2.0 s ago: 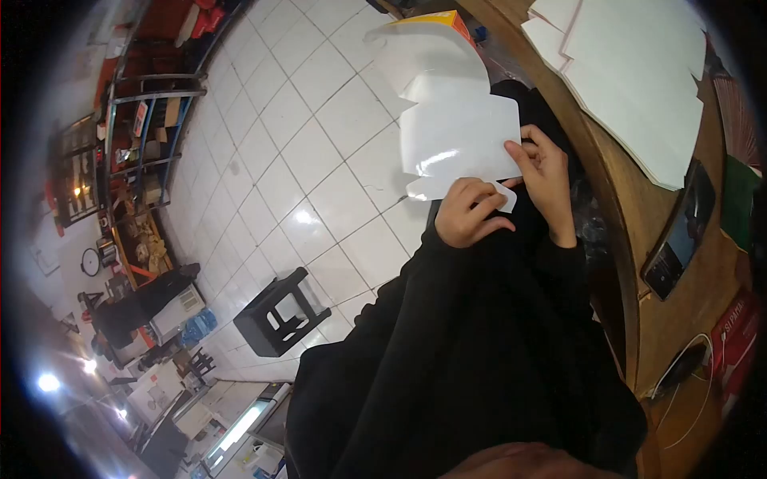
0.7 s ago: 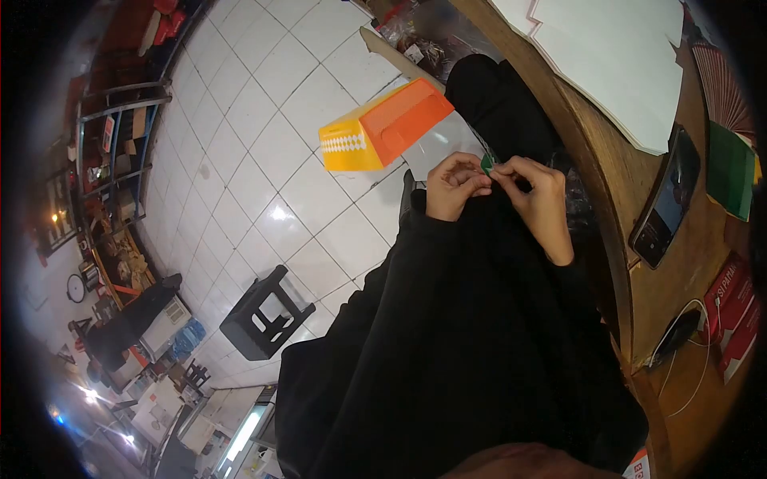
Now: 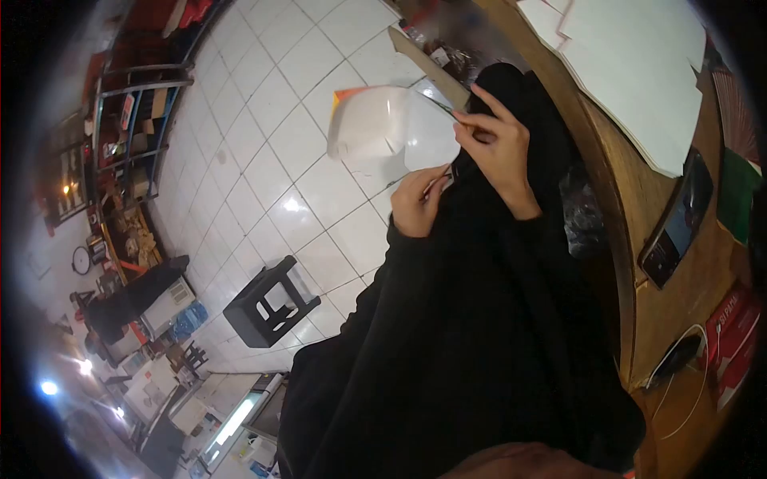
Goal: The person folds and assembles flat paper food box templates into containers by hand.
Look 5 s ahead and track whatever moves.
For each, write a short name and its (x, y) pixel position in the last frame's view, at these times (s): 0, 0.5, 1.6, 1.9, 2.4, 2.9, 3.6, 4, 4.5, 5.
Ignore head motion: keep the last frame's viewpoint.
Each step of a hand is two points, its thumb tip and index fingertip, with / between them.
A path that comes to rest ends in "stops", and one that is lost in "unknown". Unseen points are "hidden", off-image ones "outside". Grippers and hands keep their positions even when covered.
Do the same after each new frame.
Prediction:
orange, green and yellow paper food box: (398, 132) (395, 122) (398, 117) (397, 115) (392, 107) (387, 138) (386, 133) (385, 130) (385, 110) (375, 143)
left hand: (443, 181)/(441, 169) (381, 134)/(377, 126) (385, 136)/(381, 129) (386, 136)/(381, 129) (376, 133)/(372, 126) (396, 135)/(392, 131) (391, 133)/(384, 137) (401, 137)/(396, 139) (413, 134)/(404, 130) (323, 145)/(317, 143)
right hand: (459, 127)/(460, 108) (426, 139)/(408, 115) (431, 137)/(418, 126) (428, 140)/(415, 127) (421, 140)/(416, 131) (424, 128)/(420, 122) (427, 125)/(423, 120) (422, 131)/(418, 124) (418, 139)/(413, 125) (428, 141)/(407, 113)

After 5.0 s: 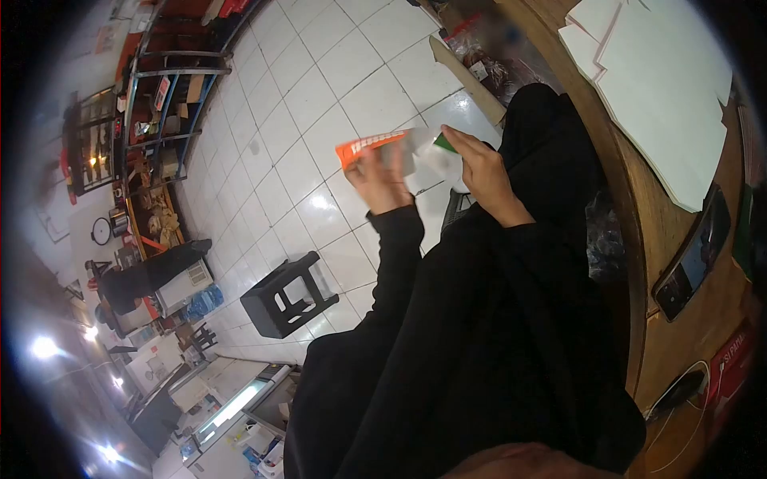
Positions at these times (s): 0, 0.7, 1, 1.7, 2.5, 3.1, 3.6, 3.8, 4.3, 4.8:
orange, green and yellow paper food box: (413, 153) (414, 157) (404, 172) (406, 139) (478, 146) (481, 153) (510, 144) (464, 127) (365, 125) (442, 166)
left hand: (364, 150)/(358, 148) (447, 150)/(438, 146) (446, 154)/(441, 144) (428, 147)/(421, 139) (513, 193)/(507, 181) (514, 212)/(523, 179) (545, 212)/(550, 165) (505, 191)/(498, 140) (427, 175)/(403, 128) (464, 250)/(456, 204)
right hand: (464, 156)/(447, 128) (470, 139)/(468, 127) (463, 148)/(465, 143) (456, 179)/(452, 157) outside outside/(529, 475) outside/(491, 471) (396, 476)/(396, 467) (427, 380)/(388, 355) (516, 126)/(497, 52)

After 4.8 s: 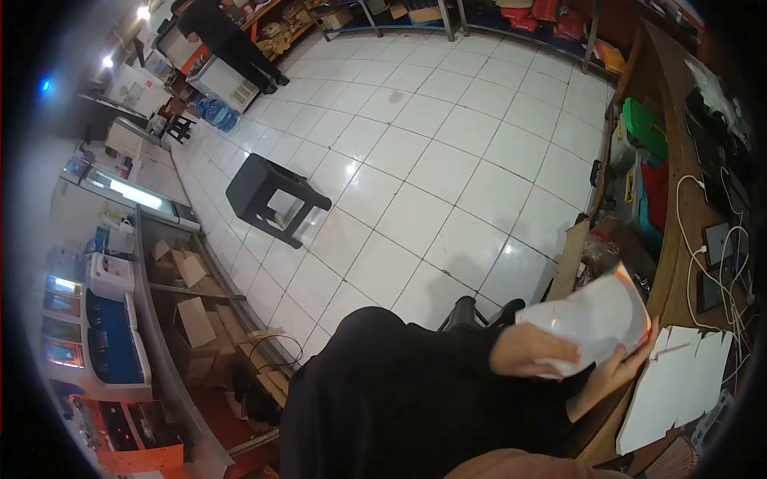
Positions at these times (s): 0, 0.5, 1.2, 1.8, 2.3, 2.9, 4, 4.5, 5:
orange, green and yellow paper food box: (587, 323) (535, 385) (571, 357) (577, 364) hidden outside outside stops
orange, green and yellow paper food box: (674, 383) (674, 383) (674, 383) (674, 383) (674, 383) (674, 383) (693, 383) (586, 324) (524, 304)
left hand: (554, 370)/(576, 346) (590, 342)/(576, 337) (581, 339)/(567, 336) (568, 321)/(578, 330) (554, 464)/outside outside (552, 460)/(565, 455) (563, 346)/(576, 356) (550, 303)/(543, 296)
right hand: (624, 345)/(654, 316) (610, 350)/(590, 357) (611, 366)/(593, 356) (591, 379)/(582, 354) unknown

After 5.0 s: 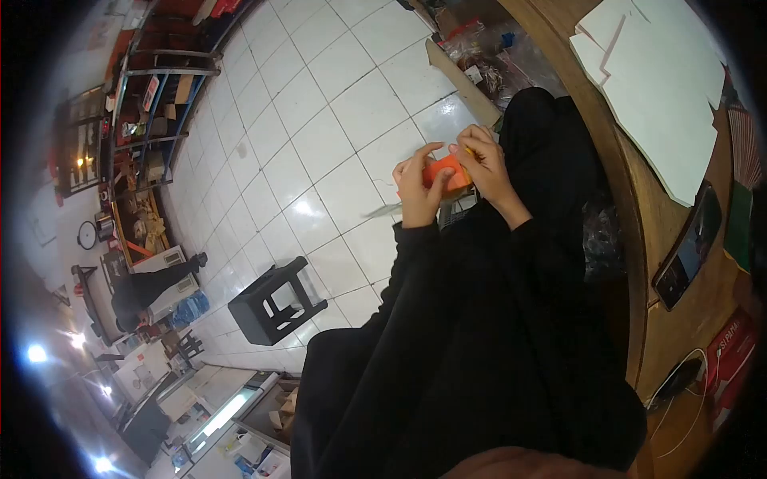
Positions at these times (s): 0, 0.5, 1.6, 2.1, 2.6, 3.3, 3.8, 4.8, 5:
orange, green and yellow paper food box: (441, 177) (421, 133) (422, 127) (415, 139) (431, 125) (409, 137) (427, 133) (409, 136) (408, 131)
left hand: (444, 162)/(434, 161) (435, 152)/(431, 158) (432, 151)/(426, 148) (441, 158)/(434, 141) (448, 159)/(440, 148) (477, 162)/(462, 118) (449, 161)/(448, 155) (444, 156)/(435, 148) (448, 163)/(437, 150)
right hand: (452, 150)/(461, 149) (452, 158)/(449, 133) (459, 154)/(459, 148) (459, 153)/(460, 144) (452, 160)/(451, 149) (475, 137)/(484, 107) (481, 128)/(476, 124) (459, 151)/(462, 145) (457, 158)/(454, 149)

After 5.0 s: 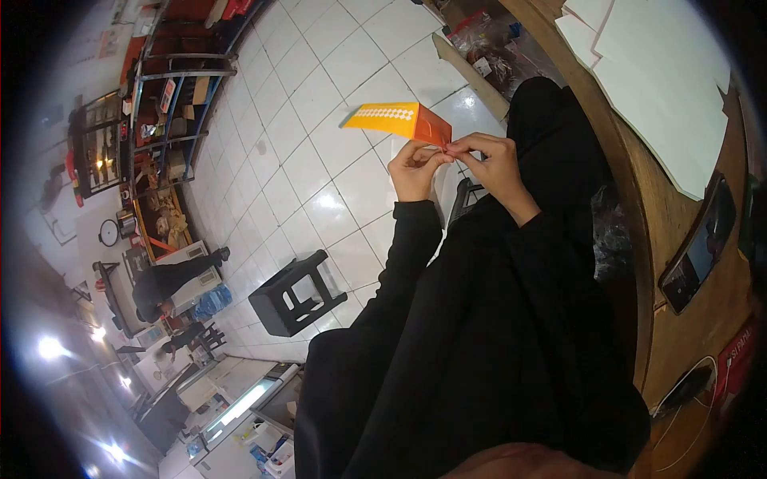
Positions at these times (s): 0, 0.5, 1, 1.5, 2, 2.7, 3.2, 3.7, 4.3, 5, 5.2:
orange, green and yellow paper food box: (410, 127) (393, 128) (484, 105) (476, 148) (508, 121) (480, 138) (476, 123) (412, 109) (424, 139) stops
left hand: (448, 157)/(436, 145) (400, 128)/(394, 121) (536, 203)/(538, 187) (538, 187)/(534, 182) (541, 188)/(538, 178) (538, 200)/(537, 189) (534, 189)/(530, 169) (448, 172)/(445, 162) (409, 145)/(405, 149) (410, 156)/(404, 159) (409, 155)/(405, 159)
right hand: (455, 152)/(452, 143) (451, 164)/(445, 141) (553, 138)/(551, 140) (567, 167)/(567, 158) (574, 189)/(577, 174) (554, 196)/(561, 193) (537, 197)/(537, 181) (468, 112)/(478, 92) (447, 150)/(443, 140) (448, 155)/(439, 147) (448, 159)/(444, 151)

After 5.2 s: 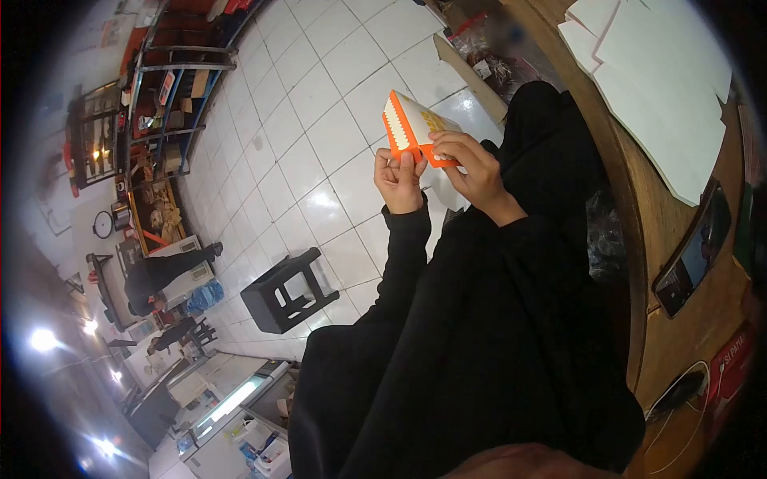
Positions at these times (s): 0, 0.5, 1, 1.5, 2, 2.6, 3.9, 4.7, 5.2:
orange, green and yellow paper food box: (422, 134) (419, 130) (420, 128) (417, 116) (431, 151) (423, 136) (389, 157) (407, 159) (411, 136)
left hand: (405, 152)/(401, 157) (407, 150)/(403, 158) (412, 150)/(406, 158) (409, 144)/(403, 146) (428, 151)/(423, 145) (432, 145)/(424, 149) (419, 149)/(402, 136) (433, 146)/(411, 124) (413, 132)/(407, 125)
right hand: (444, 157)/(441, 149) (450, 152)/(440, 146) (451, 151)/(444, 144) (448, 150)/(444, 143) (448, 144)/(447, 144) (443, 146)/(446, 143) (444, 147)/(436, 136) (452, 146)/(459, 144) (439, 166)/(426, 126)

